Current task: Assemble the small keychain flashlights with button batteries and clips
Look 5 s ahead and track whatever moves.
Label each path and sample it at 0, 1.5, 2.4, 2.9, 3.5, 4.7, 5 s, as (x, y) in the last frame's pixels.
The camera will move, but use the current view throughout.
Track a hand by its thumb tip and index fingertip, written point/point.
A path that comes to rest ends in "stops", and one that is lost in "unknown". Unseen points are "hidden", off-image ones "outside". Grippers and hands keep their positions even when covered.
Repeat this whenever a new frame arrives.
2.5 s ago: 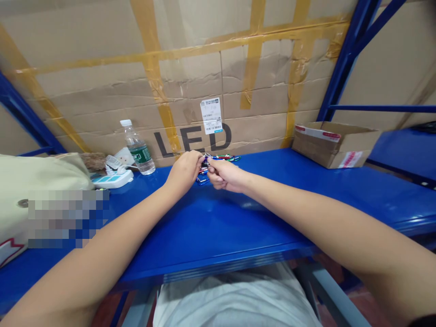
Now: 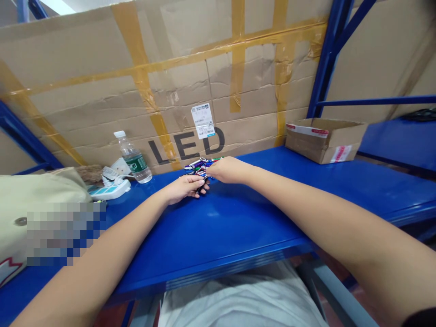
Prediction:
left hand: (208, 181)/(209, 184) (207, 173)/(208, 168) (203, 174)/(207, 169) (210, 178)/(212, 178) (205, 167)/(204, 180) (204, 175)/(206, 178) (205, 178)/(208, 182)
right hand: (212, 176)/(212, 179) (217, 157)/(216, 160) (232, 172)/(230, 171) (224, 180)/(225, 180) (212, 174)/(210, 172) (207, 180)/(210, 177) (207, 175)/(209, 181)

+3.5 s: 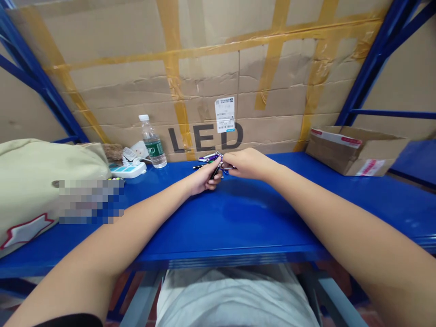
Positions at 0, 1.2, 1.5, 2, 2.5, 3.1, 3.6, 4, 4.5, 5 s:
black keychain flashlight: (215, 170) hidden hidden hidden hidden (194, 177) (194, 177) hidden hidden hidden
pile of colorful keychain flashlights: (215, 162) (215, 162) (215, 162) (215, 162) (215, 162) (215, 162) (215, 162) (220, 153) (222, 151) (217, 154)
left hand: (224, 160)/(221, 172) (221, 167)/(222, 170) (221, 171)/(223, 175) (220, 173)/(218, 175) (220, 171)/(216, 174) (178, 157)/(166, 159) (131, 184)/(122, 178) (216, 171)/(211, 157) (218, 161)/(217, 150) (215, 161)/(215, 152)
right hand: (229, 168)/(227, 166) (223, 173)/(225, 170) (223, 168)/(224, 174) (222, 169)/(223, 171) (224, 171)/(224, 168) (233, 175)/(235, 177) (235, 166)/(239, 168) (224, 167)/(221, 156) (225, 164)/(224, 155) (224, 161)/(224, 153)

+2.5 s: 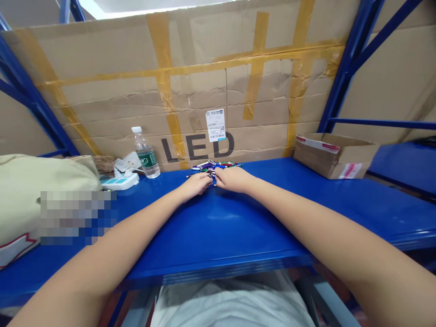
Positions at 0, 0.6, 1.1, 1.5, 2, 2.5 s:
pile of colorful keychain flashlights: (213, 169) (213, 169) (213, 169) (212, 157) (214, 154) (208, 159)
left hand: (212, 180)/(209, 182) (171, 168)/(159, 170) (123, 197)/(114, 191) (209, 179)/(204, 165) (212, 170)/(210, 159) (208, 169)/(208, 160)
right hand: (216, 179)/(217, 176) (226, 183)/(228, 184) (227, 173)/(231, 175) (217, 175)/(213, 164) (218, 172)/(217, 163) (217, 169)/(217, 161)

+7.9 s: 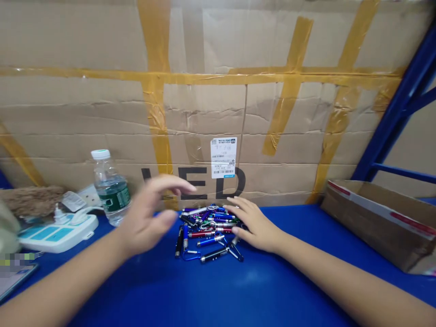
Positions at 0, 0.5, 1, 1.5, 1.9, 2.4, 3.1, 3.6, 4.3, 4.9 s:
silver keychain flashlight: (196, 212) (195, 210) (194, 208) (193, 206) (210, 226) (236, 221) (220, 249) (208, 229) (205, 222) (207, 227)
silver carabiner clip: hidden hidden hidden hidden hidden (222, 237) (224, 244) (224, 237) (226, 232) (232, 226)
pile of colorful keychain flashlights: (208, 227) (215, 230) (215, 233) (219, 248) stops
right hand: (231, 230)/(223, 207) (225, 239)/(216, 213) (229, 230)/(222, 212) (231, 230)/(223, 207) (215, 252)/(216, 252) (229, 232)/(231, 229) (219, 249)/(216, 238) (226, 233)/(220, 238) (223, 240)/(218, 225) (229, 226)/(222, 216)

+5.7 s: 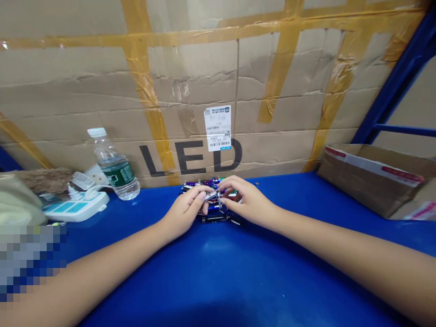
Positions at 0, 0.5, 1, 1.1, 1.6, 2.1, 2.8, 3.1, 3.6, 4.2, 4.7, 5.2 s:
silver keychain flashlight: (210, 195) (209, 190) (212, 192) (210, 191) (212, 192) (210, 204) (213, 200) (215, 203) (215, 203) (217, 204) (218, 199) (219, 196)
silver carabiner clip: (222, 194) (216, 194) (219, 198) (218, 196) (223, 189) (228, 192) (223, 204) (224, 199) (225, 199) (224, 199) (225, 191) (225, 186)
left hand: (205, 193)/(214, 192) (205, 191)/(213, 187) (207, 193)/(213, 187) (207, 192)/(213, 187) (208, 195)/(215, 188) (217, 208)/(220, 200) (210, 197)/(218, 195) (211, 198)/(220, 197) (212, 200)/(221, 200) (213, 202)/(222, 202) (217, 205)/(223, 199) (218, 199)/(224, 203)
right hand: (221, 199)/(218, 194) (219, 208)/(218, 201) (220, 204)/(216, 187) (220, 205)/(214, 187) (222, 196)/(220, 184) (226, 188)/(223, 192) (222, 198)/(210, 192) (218, 206)/(213, 201) (226, 207)/(229, 206) (227, 206)/(229, 206) (227, 196)/(232, 197) (228, 192)/(231, 194)

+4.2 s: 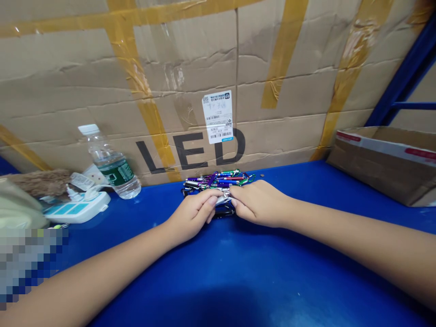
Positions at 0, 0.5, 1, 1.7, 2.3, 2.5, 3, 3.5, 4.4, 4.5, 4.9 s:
silver keychain flashlight: (221, 199) (221, 194) (222, 191) (225, 191) (225, 200) (220, 197) (219, 204) (218, 205) (220, 201) stops
silver carabiner clip: (228, 193) (228, 185) (228, 180) (235, 178) (243, 172) (274, 190) (286, 198) (294, 200) hidden hidden hidden
left hand: (216, 198)/(226, 197) (221, 201)/(227, 194) (222, 194)/(228, 198) (225, 198)/(222, 200) (225, 206)/(225, 207) (222, 200)/(221, 201) (224, 205)/(224, 203) (225, 207)/(227, 202) (221, 205)/(222, 200) (222, 205)/(222, 202) (219, 200)/(217, 216)
right hand: (232, 201)/(234, 200) (231, 191)/(236, 191) (232, 186)/(235, 188) (234, 183)/(240, 199) (241, 174)/(254, 185) (271, 194)/(288, 193) (285, 204)/(303, 195) (248, 188)/(258, 202) (225, 198)/(238, 205) (225, 197)/(238, 204) (233, 203)/(237, 206)

